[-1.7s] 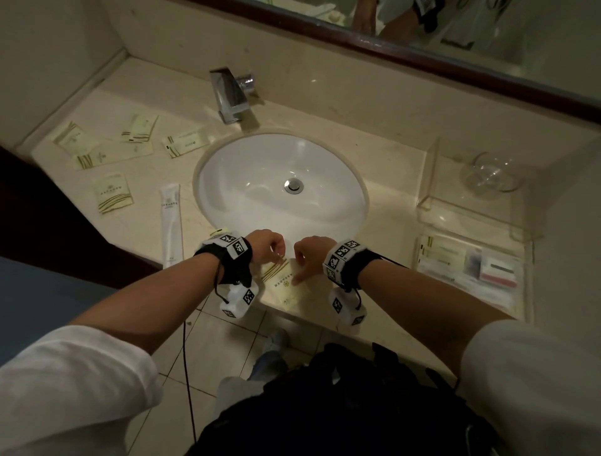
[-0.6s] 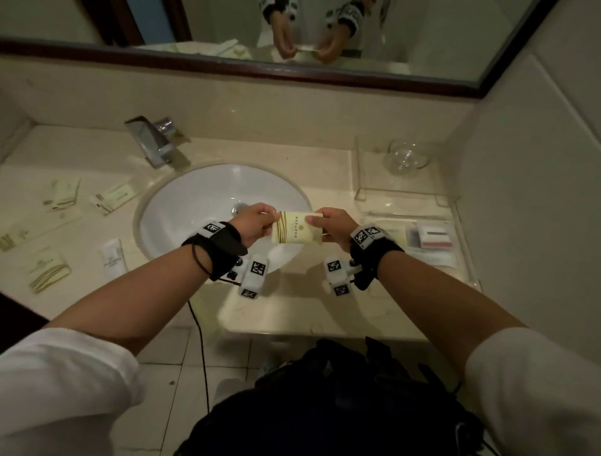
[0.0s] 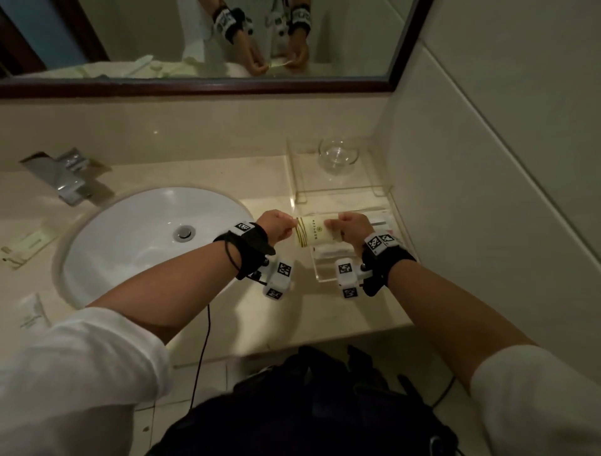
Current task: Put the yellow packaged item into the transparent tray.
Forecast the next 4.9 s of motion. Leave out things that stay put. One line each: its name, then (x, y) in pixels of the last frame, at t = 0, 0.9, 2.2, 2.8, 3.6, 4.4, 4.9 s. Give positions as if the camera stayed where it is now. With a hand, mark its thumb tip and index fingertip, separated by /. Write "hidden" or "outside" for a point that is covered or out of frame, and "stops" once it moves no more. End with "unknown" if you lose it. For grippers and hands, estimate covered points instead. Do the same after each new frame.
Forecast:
yellow striped sachet: (317, 230) (331, 229) (333, 233) (340, 233) (340, 229) (331, 230) (331, 230)
left hand: (295, 224)/(290, 226) (313, 217)/(310, 216) (310, 222)/(312, 219) (334, 239)/(328, 230) (330, 236)/(328, 233) (327, 226)/(324, 226) (234, 238)/(232, 241)
right hand: (325, 225)/(332, 227) (343, 221)/(346, 223) (345, 223)/(350, 217) (353, 231)/(360, 227) (349, 234)/(360, 234) (339, 220)/(346, 220) (244, 244)/(249, 245)

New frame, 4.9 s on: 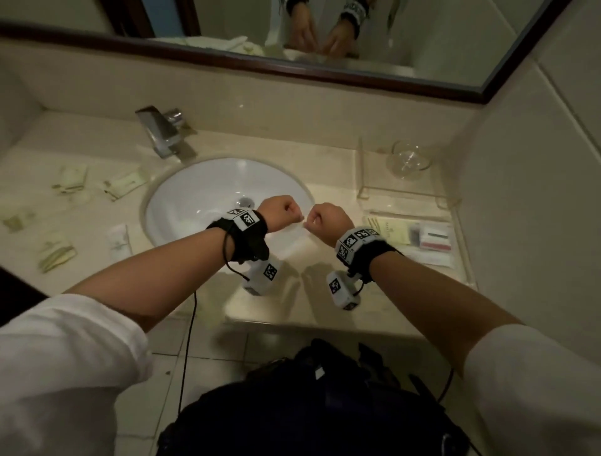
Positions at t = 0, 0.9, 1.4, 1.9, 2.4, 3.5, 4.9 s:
long yellow packet: hidden (195, 296) (194, 294) (197, 290) (238, 250) (409, 259) (407, 269)
left hand: (303, 215)/(301, 216) (176, 261)/(173, 247) (173, 262)/(180, 251) (179, 246)/(189, 248) (212, 229)/(217, 230) (375, 245)/(371, 243) (375, 262)/(366, 253)
right hand: (309, 223)/(313, 225) (201, 302)/(227, 293) (196, 312)/(221, 295) (202, 309)/(219, 298) (261, 265)/(271, 265) (436, 263)/(439, 268) (432, 273)/(448, 267)

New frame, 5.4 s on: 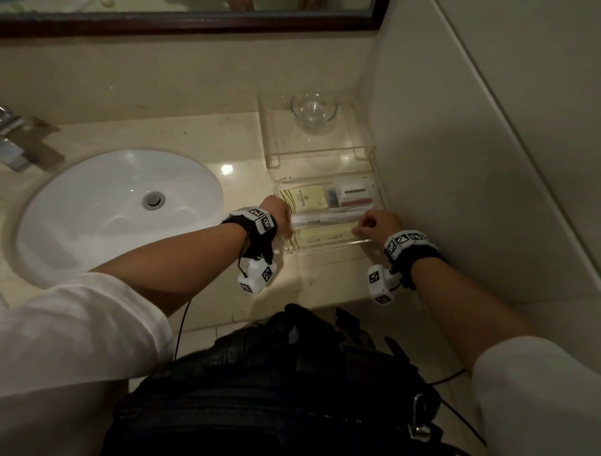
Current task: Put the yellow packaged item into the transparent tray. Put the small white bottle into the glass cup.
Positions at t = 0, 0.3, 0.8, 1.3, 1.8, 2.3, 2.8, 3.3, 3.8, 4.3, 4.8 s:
small round white toiletry item: (60, 322) (60, 322) (60, 322) (60, 322) (60, 322) (60, 322) (60, 322) (58, 324) (50, 299) (132, 203) (264, 127)
left hand: (293, 236)/(286, 228) (293, 234)/(286, 226) (292, 231)/(284, 225) (258, 216)/(259, 210) (107, 248)/(106, 242) (32, 325)/(26, 315) (43, 339)/(35, 323) (47, 342)/(39, 323) (35, 304)/(35, 301) (115, 201)/(115, 200) (258, 124)/(253, 121)
right hand: (354, 230)/(360, 229) (352, 233)/(362, 230) (352, 231)/(361, 229) (337, 222)/(347, 221) (161, 238)/(169, 231) (64, 311)/(69, 292) (51, 331)/(58, 306) (54, 332)/(59, 310) (44, 302)/(55, 297) (135, 202)/(141, 203) (268, 127)/(274, 124)

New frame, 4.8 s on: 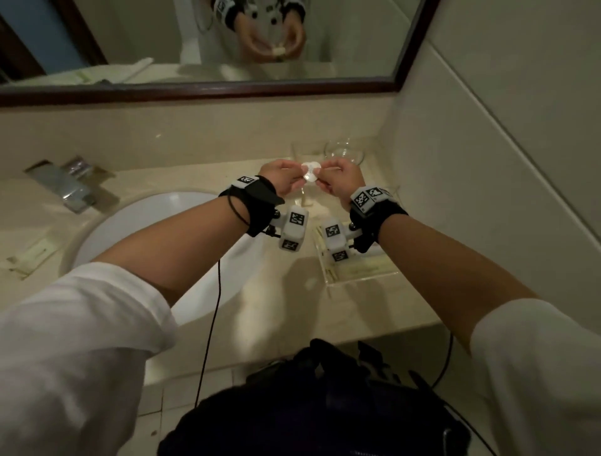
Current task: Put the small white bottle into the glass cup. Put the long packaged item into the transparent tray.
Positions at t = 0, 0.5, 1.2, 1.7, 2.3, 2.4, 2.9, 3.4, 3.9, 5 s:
small round white toiletry item: (311, 171) (348, 151) (343, 151) stops
left hand: (307, 169)/(304, 167) (342, 151)/(344, 147) (343, 154)/(342, 147) (336, 155)/(340, 150) (334, 158)/(339, 155) (336, 157)/(339, 154) (318, 160)/(322, 155) (256, 172)/(253, 181) (146, 225)/(138, 240) (24, 368)/(27, 333)
right hand: (316, 172)/(321, 169) (350, 151)/(354, 150) (344, 154)/(342, 152) (351, 155)/(345, 155) (352, 153)/(344, 155) (355, 152)/(351, 152) (355, 152)/(352, 150) (268, 179)/(274, 180) (164, 232)/(171, 234) (41, 402)/(77, 364)

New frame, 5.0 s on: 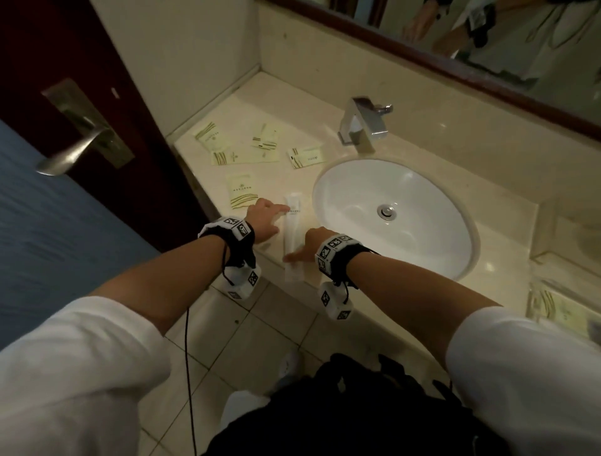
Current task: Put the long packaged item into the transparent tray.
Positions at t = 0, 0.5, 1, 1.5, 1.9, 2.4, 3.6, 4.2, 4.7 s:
long white packet: (294, 237) (299, 232) (334, 223) (437, 231) (544, 274) outside (599, 352) (592, 351) outside
left hand: (276, 228)/(288, 207) (287, 205)/(285, 187) (301, 191)/(298, 194) (389, 203)/(387, 202) (482, 240)/(482, 238) (551, 297)/(555, 297) (549, 314)/(543, 313) (548, 316)/(555, 318) (565, 310)/(566, 303)
right hand: (282, 258)/(307, 251) (299, 263)/(313, 259) (351, 244)/(361, 241) (465, 245)/(471, 242) (584, 290)/(584, 295) outside outside outside outside

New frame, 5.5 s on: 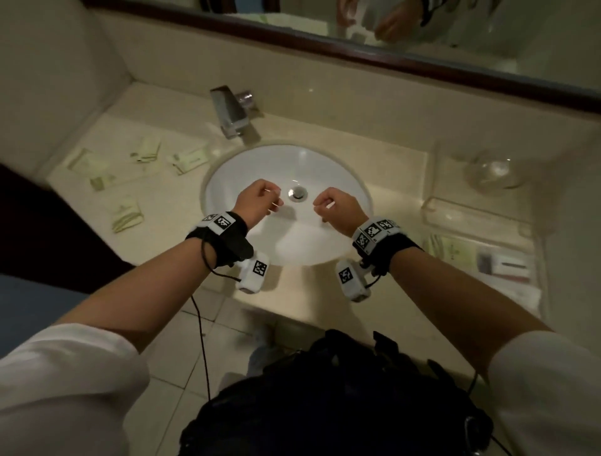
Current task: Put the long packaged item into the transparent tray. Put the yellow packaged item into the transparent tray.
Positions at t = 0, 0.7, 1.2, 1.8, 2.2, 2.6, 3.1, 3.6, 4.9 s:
yellow striped sachet: (126, 214) (126, 214) (123, 210) (123, 200) (199, 164) (317, 177) (433, 226) (468, 245) (454, 249)
left hand: (276, 190)/(276, 192) (126, 201)/(119, 193) (127, 213)/(115, 190) (113, 189)/(112, 188) (189, 158)/(196, 156) (306, 169)/(305, 169) (420, 218)/(415, 216) (453, 234)/(450, 238) (435, 237)/(427, 236)
right hand: (315, 207)/(315, 206) (163, 206)/(173, 201) (129, 218)/(149, 204) (137, 205)/(151, 206) (216, 164)/(216, 165) (335, 177)/(332, 181) (453, 222)/(449, 226) (488, 243)/(488, 243) (473, 249)/(475, 252)

